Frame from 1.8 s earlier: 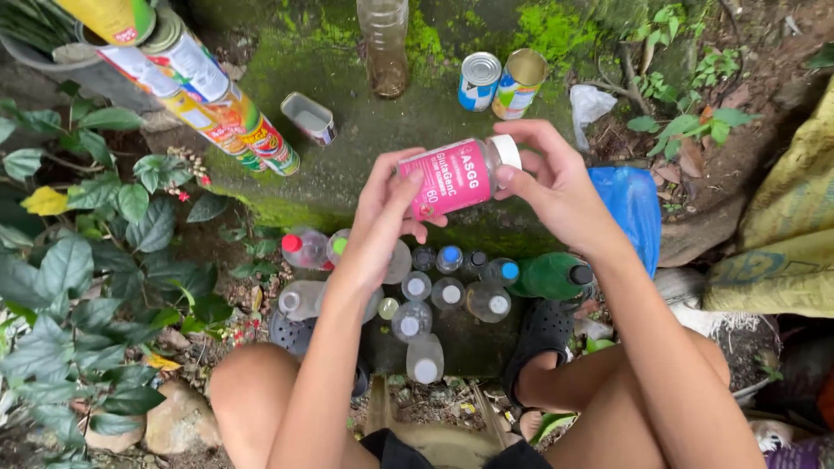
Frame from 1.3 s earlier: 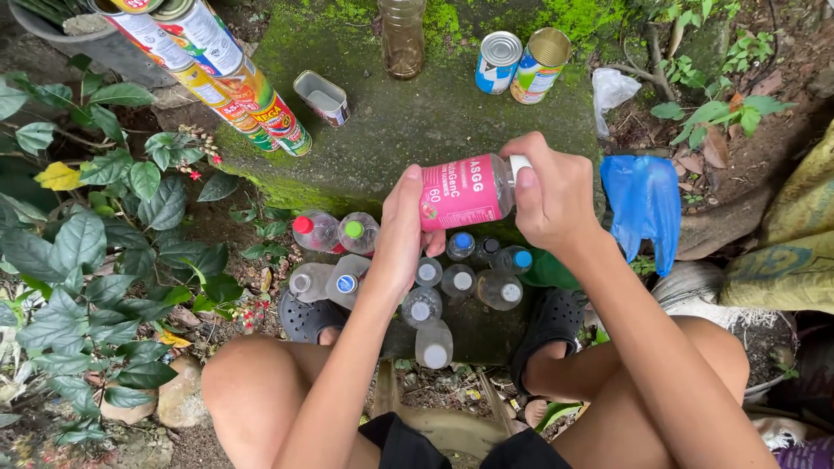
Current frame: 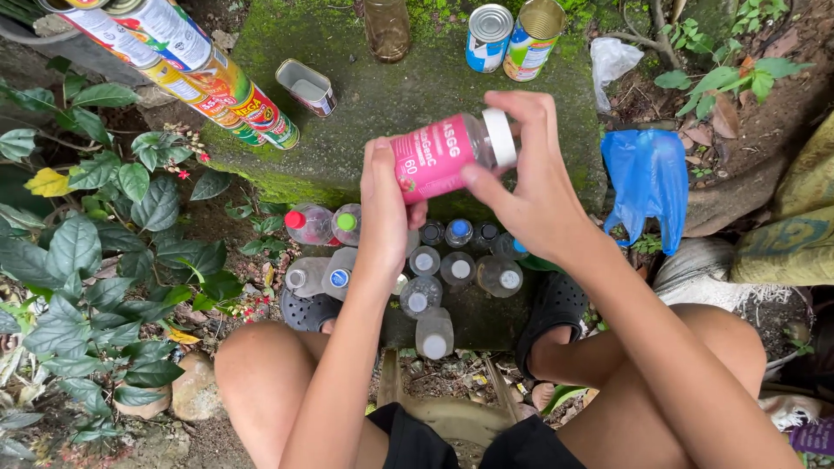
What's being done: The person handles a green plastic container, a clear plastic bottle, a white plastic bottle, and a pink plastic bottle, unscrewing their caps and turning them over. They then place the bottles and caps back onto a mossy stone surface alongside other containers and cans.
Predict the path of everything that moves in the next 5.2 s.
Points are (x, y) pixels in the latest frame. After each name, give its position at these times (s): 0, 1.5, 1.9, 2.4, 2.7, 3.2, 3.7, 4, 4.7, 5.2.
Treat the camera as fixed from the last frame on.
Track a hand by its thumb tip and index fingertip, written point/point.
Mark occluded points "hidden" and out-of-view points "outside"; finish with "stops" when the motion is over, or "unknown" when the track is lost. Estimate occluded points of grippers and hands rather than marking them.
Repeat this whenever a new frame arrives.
pink-labelled plastic jar with white cap: (447, 154) (441, 165) (438, 164) (438, 163) (450, 147) (458, 146) (406, 121) (329, 103) (413, 138) (479, 190)
left hand: (385, 145)/(416, 155) (377, 155)/(400, 169) (376, 158)/(400, 168) (379, 159)/(400, 163) (389, 150)/(404, 142) (457, 208)/(417, 155) (423, 177)/(382, 136) (380, 162)/(342, 131) (415, 204)/(349, 161) (463, 242)/(429, 231)
right hand: (473, 163)/(491, 108) (456, 197)/(463, 108) (446, 199)/(464, 105) (436, 206)/(467, 106) (441, 202)/(495, 85) (483, 176)/(493, 87) (414, 85)/(410, 75) (352, 16)/outside (507, 24)/(447, 49) (531, 169)/(515, 93)

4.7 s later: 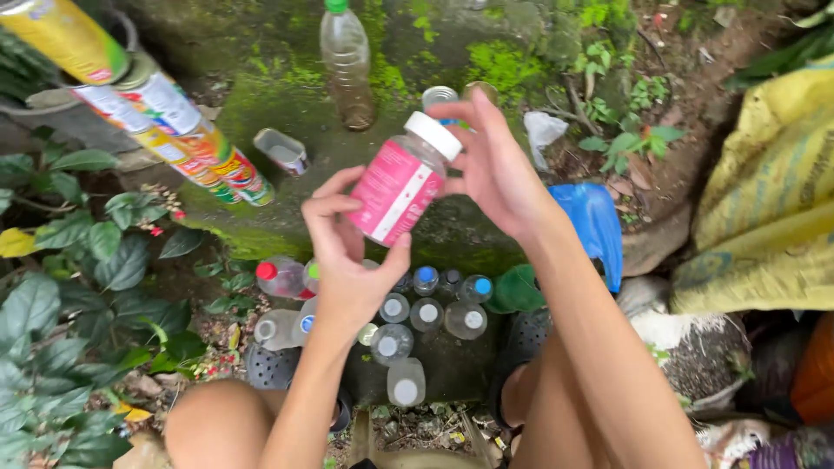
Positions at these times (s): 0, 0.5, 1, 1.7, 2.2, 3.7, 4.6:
pink-labelled plastic jar with white cap: (404, 181) (459, 222) (473, 237) (476, 238) (480, 237) (472, 233) (472, 231)
left hand: (406, 235)/(352, 198) (448, 266)/(418, 257) (454, 270)/(422, 280) (461, 270)/(429, 280) (464, 270)/(433, 281) (459, 261)/(428, 268) (460, 259)/(427, 268)
right hand: (475, 98)/(429, 115) (500, 201)/(484, 148) (515, 216)/(496, 160) (520, 217)/(498, 161) (523, 216)/(499, 161) (513, 210)/(491, 159) unknown

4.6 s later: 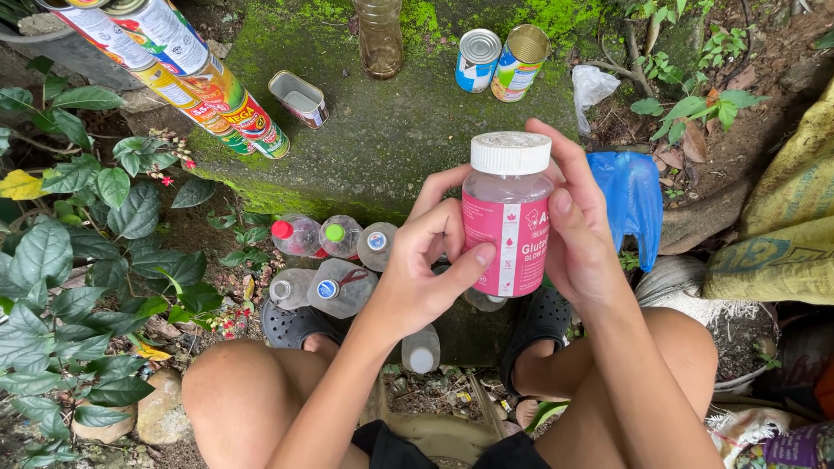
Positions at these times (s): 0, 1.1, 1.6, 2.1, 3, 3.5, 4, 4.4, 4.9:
pink-labelled plastic jar with white cap: (507, 219) (507, 217) (507, 218) (508, 218) (501, 215) (501, 208) (499, 207) (508, 215) (464, 337)

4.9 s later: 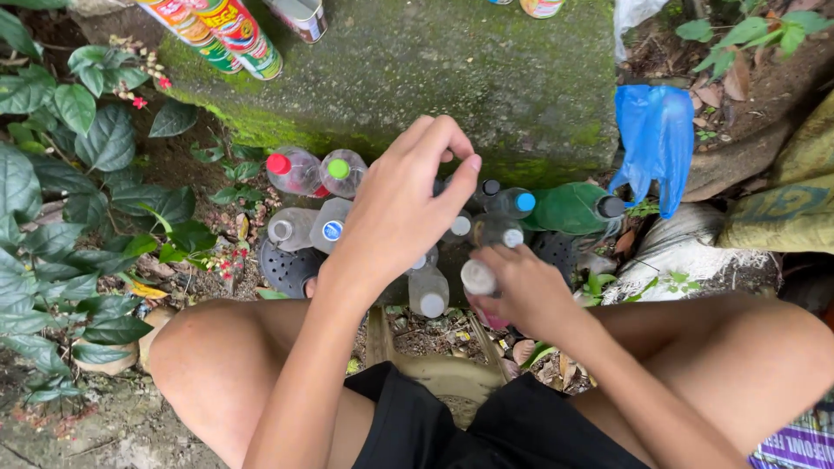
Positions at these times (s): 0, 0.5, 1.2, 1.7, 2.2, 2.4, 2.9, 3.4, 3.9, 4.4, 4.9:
pink-labelled plastic jar with white cap: (485, 292) (460, 280) (458, 259) (455, 270) stops
dirty clear plastic bottle with green cap: outside outside outside outside outside outside outside (588, 113) (714, 60) (517, 96) (491, 98)
left hand: (475, 164)/(457, 155) (467, 165)/(448, 123) (447, 181)/(414, 151) (439, 186)/(406, 154) (444, 185)/(410, 161) (444, 184)/(409, 159) (443, 178)/(412, 152) (444, 194)/(420, 159) (457, 208)/(436, 175) (452, 201)/(427, 169) (395, 203)/(388, 165)
right hand: (473, 301)/(475, 256) (468, 298)/(468, 269) (471, 292)/(466, 259) (460, 169)/(468, 162) outside outside outside (733, 25)/outside (765, 35)/outside (627, 24)/outside (588, 10)/outside

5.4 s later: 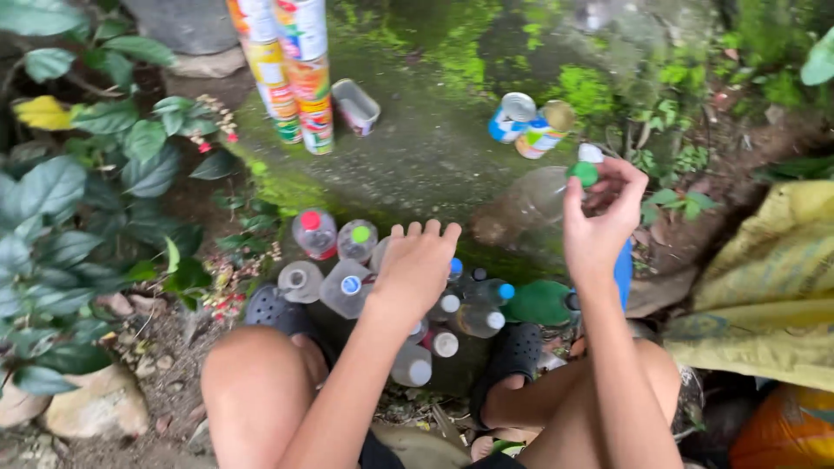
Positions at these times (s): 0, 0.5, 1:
dirty clear plastic bottle with green cap: (532, 205) (643, 192) (720, 210)
left hand: (443, 262)/(449, 238) (547, 250)/(560, 191) (541, 252)/(557, 208)
right hand: (574, 182)/(607, 164) (594, 248)/(646, 238) (659, 255)/(713, 252)

